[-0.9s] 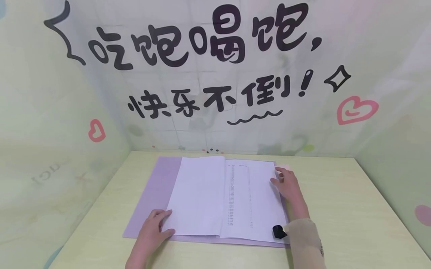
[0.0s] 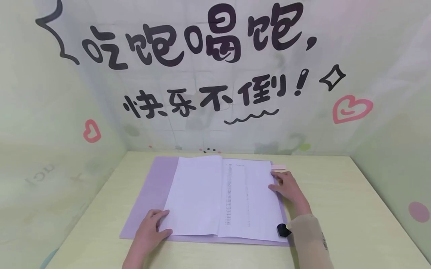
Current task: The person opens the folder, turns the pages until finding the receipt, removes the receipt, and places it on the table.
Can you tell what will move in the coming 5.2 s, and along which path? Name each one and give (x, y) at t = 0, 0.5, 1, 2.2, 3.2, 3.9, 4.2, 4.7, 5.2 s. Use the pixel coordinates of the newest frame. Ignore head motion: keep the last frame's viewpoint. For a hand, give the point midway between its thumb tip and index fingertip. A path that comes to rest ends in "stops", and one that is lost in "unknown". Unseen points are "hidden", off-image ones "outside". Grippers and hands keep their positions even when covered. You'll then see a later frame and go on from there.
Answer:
white page with printed table: (248, 198) (248, 198) (249, 198) (252, 194) (235, 187) (208, 191) (201, 192) (198, 193) (193, 194)
right hand: (265, 179) (263, 178) (264, 175) (264, 168) (240, 148) (206, 145) (194, 147) (187, 149) (177, 154)

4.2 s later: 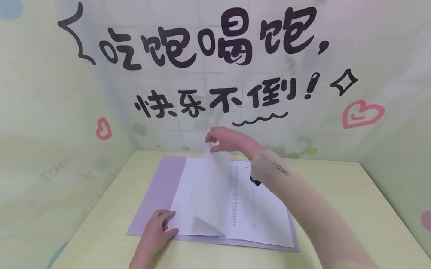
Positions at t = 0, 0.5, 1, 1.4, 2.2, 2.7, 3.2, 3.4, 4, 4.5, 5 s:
white page with printed table: (211, 191) (208, 192) (202, 194) (199, 194) (198, 196) stops
right hand: (203, 147) (196, 149) (185, 153) (180, 160) (177, 170) (176, 174) (179, 178) (181, 179) stops

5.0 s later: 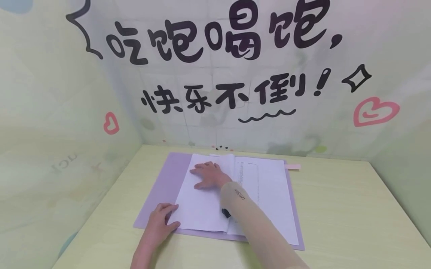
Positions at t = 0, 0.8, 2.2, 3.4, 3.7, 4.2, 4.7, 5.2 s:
right hand: (187, 178) (187, 178) (258, 162) (277, 177) stops

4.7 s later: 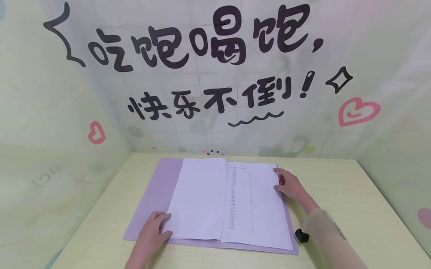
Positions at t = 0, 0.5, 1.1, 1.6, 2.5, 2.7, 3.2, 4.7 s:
white page with printed table: (254, 204) (255, 204) (253, 201) (254, 198) (254, 196) (254, 194) (241, 192) (206, 195)
right hand: (268, 178) (269, 176) (267, 174) (268, 171) (264, 164) (261, 160) (245, 148) (191, 150)

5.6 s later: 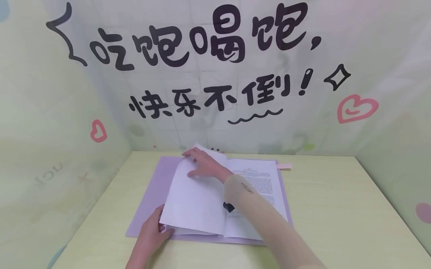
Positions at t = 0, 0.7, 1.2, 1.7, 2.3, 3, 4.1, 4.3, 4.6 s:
left hand: (163, 217) (163, 215) (167, 222) (170, 220) stops
right hand: (179, 165) (180, 174) (179, 177) (179, 182) (180, 183) (180, 183) (220, 159) (238, 156) (258, 157)

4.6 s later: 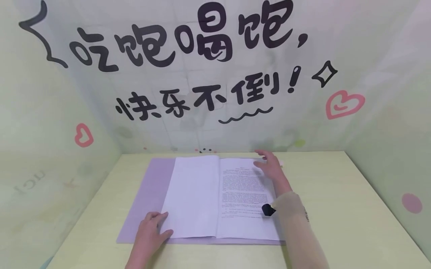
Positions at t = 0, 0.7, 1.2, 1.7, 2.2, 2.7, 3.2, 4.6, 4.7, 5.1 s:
white page with dense text: (246, 197) (246, 197) (246, 197) (247, 197) (246, 197) (247, 198) (247, 195) (224, 188) (221, 188) (215, 189)
right hand: (249, 156) (259, 165) (259, 167) (259, 167) (259, 169) (259, 169) (259, 164) (233, 140) (230, 139) (216, 137)

